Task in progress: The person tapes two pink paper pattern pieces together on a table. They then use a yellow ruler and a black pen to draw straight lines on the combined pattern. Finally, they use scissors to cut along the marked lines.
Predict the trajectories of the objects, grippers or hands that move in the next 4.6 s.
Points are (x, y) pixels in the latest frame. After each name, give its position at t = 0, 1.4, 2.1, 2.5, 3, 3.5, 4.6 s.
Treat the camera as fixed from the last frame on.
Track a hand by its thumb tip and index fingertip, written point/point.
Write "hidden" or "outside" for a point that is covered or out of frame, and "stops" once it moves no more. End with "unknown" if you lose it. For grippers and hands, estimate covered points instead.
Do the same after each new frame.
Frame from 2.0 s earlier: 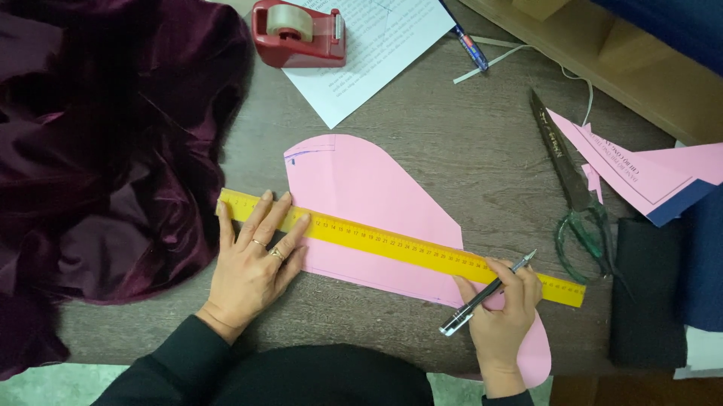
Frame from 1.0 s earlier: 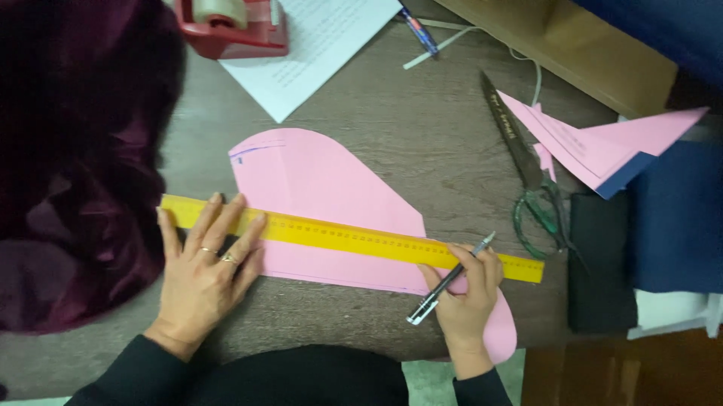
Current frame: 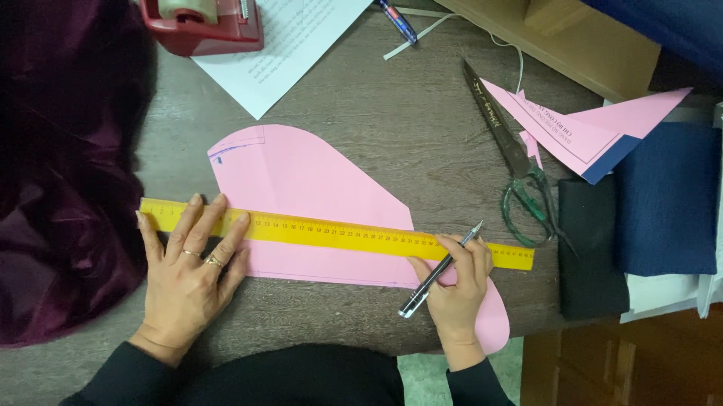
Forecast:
yellow ruler: (337, 235) (352, 239) (343, 237) (335, 235) (335, 235) (337, 242) (251, 301)
black pen: (441, 271) (282, 198) (377, 213) (461, 223) (481, 249) (440, 309) (405, 272)
left hand: (246, 250)/(246, 219) (312, 311)/(306, 239) (312, 311)/(312, 232) (311, 311)/(314, 232) (310, 300)/(312, 230) (315, 253)/(316, 215) (267, 325)/(233, 294)
right hand: (412, 256)/(440, 239) (239, 211)/(235, 204) (331, 222)/(330, 222) (417, 231)/(409, 230) (439, 245)/(435, 244) (421, 303)/(414, 292) (384, 259)/(377, 253)

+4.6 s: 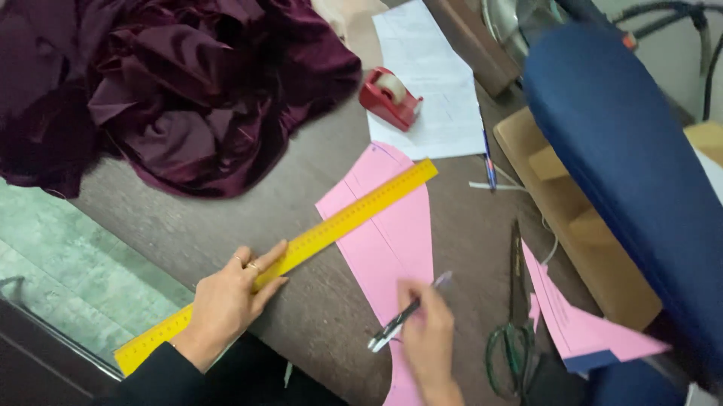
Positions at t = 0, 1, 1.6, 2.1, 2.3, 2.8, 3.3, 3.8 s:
yellow ruler: (288, 257) (261, 250) (281, 254) stops
black pen: (409, 311) (386, 173) stops
left hand: (283, 282)/(282, 243) (273, 266)/(260, 238) (313, 229)/(319, 213) stops
right hand: (401, 292)/(399, 284) (373, 178)/(373, 159) stops

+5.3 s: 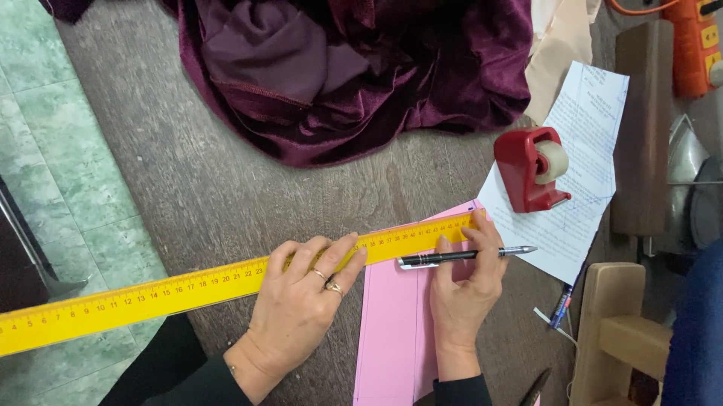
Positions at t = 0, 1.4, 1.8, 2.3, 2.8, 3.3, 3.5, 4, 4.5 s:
black pen: (465, 255) (465, 254) (467, 253) (467, 252) (468, 252) (466, 249) (469, 249) (515, 209) (504, 195)
left hand: (344, 267)/(359, 254) (345, 267)/(360, 253) (347, 269)/(360, 253) (348, 265)/(361, 251) (350, 271)/(364, 250) (392, 298)/(399, 274) (397, 289)/(403, 258) (398, 283)/(404, 257) (396, 283)/(408, 257)
right hand: (444, 242)/(460, 232) (446, 240)/(460, 229) (445, 238)/(460, 228) (446, 238)/(460, 228) (446, 237)/(459, 229) (446, 238)/(461, 229) (463, 241)/(467, 227) (476, 203)/(460, 207) (463, 198)/(458, 205)

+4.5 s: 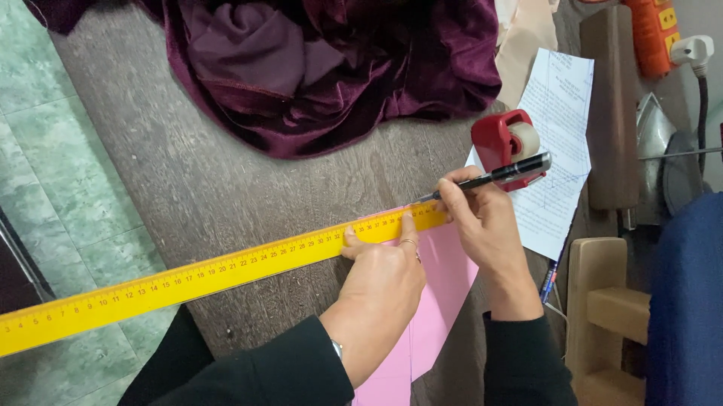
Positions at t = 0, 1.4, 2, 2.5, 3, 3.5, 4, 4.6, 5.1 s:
yellow ruler: (282, 256) (274, 257) (265, 261) (241, 266) (327, 79) (364, 105) (346, 109) stops
black pen: (486, 179) (432, 193) (463, 253) (484, 296) (506, 321) stops
curved pink paper pattern: (418, 336) (418, 336) (418, 336) (418, 336) (418, 336) (418, 336) (418, 336) (404, 337) (434, 330)
green-handled scissors: (526, 373) (526, 373) (526, 373) (526, 373) (526, 373) outside outside outside outside
left hand: (389, 271)/(399, 247) (392, 272)/(390, 258) (391, 266)/(400, 247) (259, 279)/(241, 265) (316, 94)/(341, 72) (367, 197)/(391, 169) (364, 378)/(392, 345) outside (379, 363)/(373, 293)
right hand: (445, 183)/(441, 190) (390, 200)/(386, 208) (444, 235)/(435, 219) (473, 299)/(491, 274) (529, 350)/(526, 314) outside outside outside outside

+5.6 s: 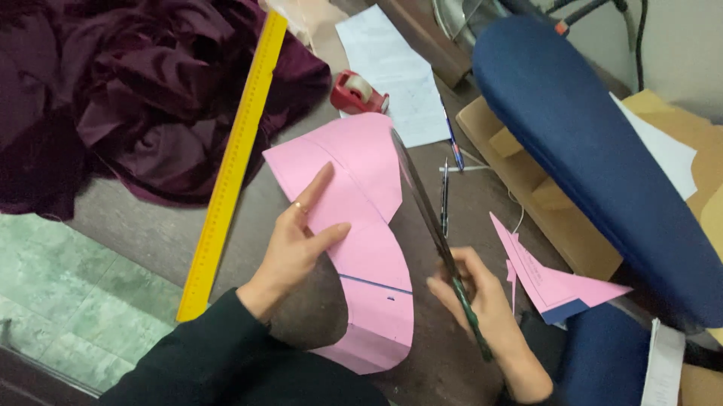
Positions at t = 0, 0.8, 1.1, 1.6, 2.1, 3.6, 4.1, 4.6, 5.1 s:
curved pink paper pattern: (356, 205) (342, 175) (353, 187) (353, 185) (349, 186) (349, 181) (353, 188) (342, 179) (339, 173)
green-handled scissors: (445, 254) (431, 260) (430, 253) (424, 240) (417, 234) (418, 240) (421, 245) (422, 246) (416, 243)
left hand: (346, 224)/(329, 168) (326, 186)/(309, 143) (340, 196)/(320, 148) (349, 204)/(322, 151) (345, 203)/(318, 150) (344, 202)/(319, 150) (323, 184)/(313, 146) (318, 177)/(299, 130) (317, 173)/(290, 122)
right hand: (428, 281)/(435, 269) (451, 303)/(420, 294) (448, 300)/(417, 288) (438, 292)/(418, 287) (436, 289)/(419, 285) (426, 285)/(425, 291) (426, 287)/(426, 294) stops

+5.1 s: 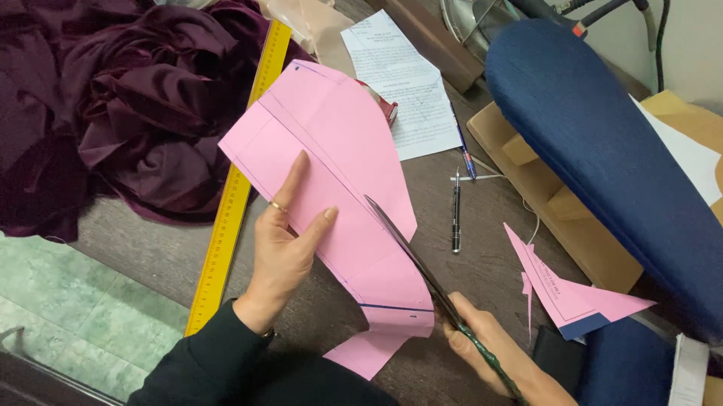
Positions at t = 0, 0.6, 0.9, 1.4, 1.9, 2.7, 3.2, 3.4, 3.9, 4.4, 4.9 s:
curved pink paper pattern: (354, 209) (352, 210) (351, 209) (351, 208) (356, 240) stops
left hand: (331, 212)/(302, 158) (327, 210)/(303, 161) (328, 214)/(304, 164) (318, 207)/(293, 162) (323, 250)/(309, 220) (381, 323)/(372, 254) (361, 287)/(372, 265) stops
right hand: (447, 328)/(446, 331) (451, 336)/(446, 333) (455, 341)/(443, 334) (450, 333)/(448, 333) (445, 363)/(436, 313) (442, 302)/(419, 299) (436, 311)/(425, 319) (439, 313)/(429, 311) (436, 309)/(423, 301) (436, 309)/(427, 299) (437, 310)/(424, 306)

